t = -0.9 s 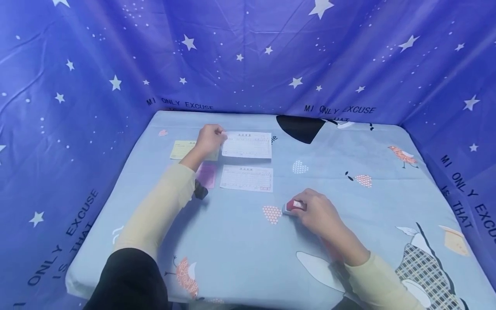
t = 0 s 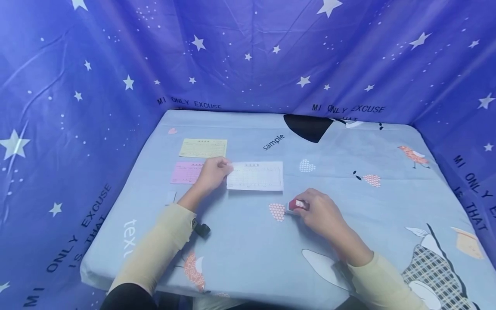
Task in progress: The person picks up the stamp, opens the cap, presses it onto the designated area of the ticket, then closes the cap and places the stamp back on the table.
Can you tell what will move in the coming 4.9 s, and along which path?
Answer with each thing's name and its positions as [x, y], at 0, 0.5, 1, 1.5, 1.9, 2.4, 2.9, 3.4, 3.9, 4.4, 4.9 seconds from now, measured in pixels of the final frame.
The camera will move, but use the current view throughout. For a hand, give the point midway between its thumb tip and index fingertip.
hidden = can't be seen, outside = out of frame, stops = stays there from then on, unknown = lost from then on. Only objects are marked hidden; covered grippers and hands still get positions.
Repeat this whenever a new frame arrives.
red stamp: [297, 205] [294, 205] [292, 206] [289, 207] [286, 208] [283, 207] stops
white ticket: [255, 176] [257, 186] [260, 194] [263, 199] stops
left hand: [235, 168] [237, 178] [241, 185] [244, 190] stops
right hand: [297, 211] [294, 211] [291, 212] [289, 214] stops

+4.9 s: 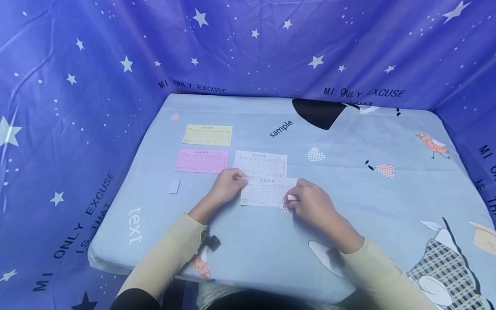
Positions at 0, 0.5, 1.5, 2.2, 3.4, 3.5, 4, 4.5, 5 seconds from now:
red stamp: [290, 198] [290, 199] [290, 200] [290, 201] [315, 191] [315, 194] [318, 197] [320, 199] [322, 199]
white ticket: [268, 191] [268, 191] [269, 192] [268, 193] [270, 187] [270, 186] [272, 168] [272, 157] [268, 145]
left hand: [250, 183] [250, 182] [251, 183] [250, 185] [251, 177] [251, 175] [251, 159] [252, 147] [249, 138]
right hand: [293, 204] [294, 205] [293, 206] [294, 209] [315, 196] [316, 197] [318, 200] [319, 203] [322, 203]

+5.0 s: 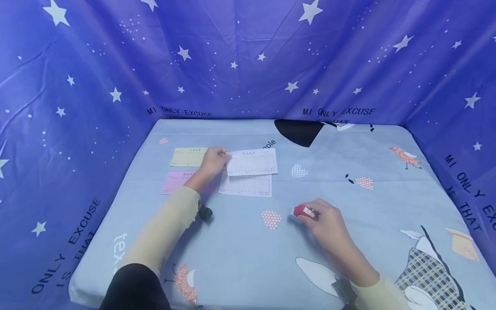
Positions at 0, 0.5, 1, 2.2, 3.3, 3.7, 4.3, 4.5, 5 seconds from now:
left hand: [233, 156] [231, 150] [232, 146] [220, 140] [195, 147] [188, 148] [182, 148] [180, 147] [179, 152]

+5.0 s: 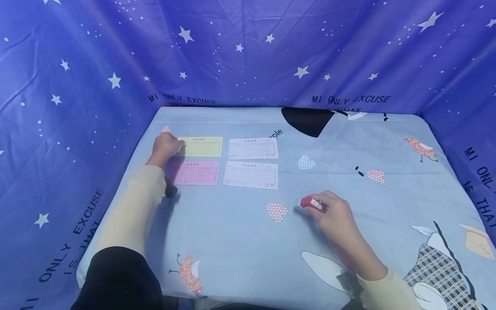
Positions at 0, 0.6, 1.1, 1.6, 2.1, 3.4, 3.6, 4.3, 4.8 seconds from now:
yellow ticket: [199, 146] [199, 146] [200, 147] [200, 146] [199, 145] [215, 173] [222, 182] [243, 202] [253, 213]
left hand: [181, 143] [184, 148] [184, 146] [179, 142] [181, 137] [199, 171] [207, 180] [226, 196] [237, 205]

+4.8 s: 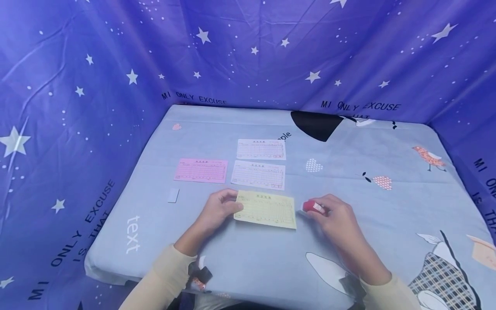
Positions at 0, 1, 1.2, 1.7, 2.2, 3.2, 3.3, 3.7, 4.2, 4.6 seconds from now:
red stamp: [312, 207] [292, 219] [290, 221] stops
right hand: [311, 211] [292, 227] [291, 228] stops

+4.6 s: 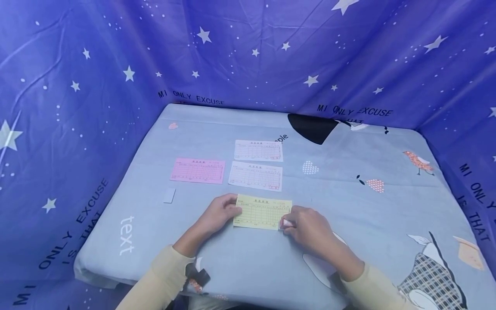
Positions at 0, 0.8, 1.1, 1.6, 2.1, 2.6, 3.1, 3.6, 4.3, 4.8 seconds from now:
red stamp: [286, 224] [289, 222] [293, 219] [299, 220] stops
yellow ticket: [263, 212] [263, 212] [260, 208] [242, 177] [226, 155] [218, 146] [212, 143] stops
left hand: [246, 206] [245, 206] [239, 200] [221, 171] [206, 150] [197, 140] [192, 138] [190, 136] [190, 134] [181, 149]
right hand: [288, 232] [288, 230] [290, 226] [297, 223] stops

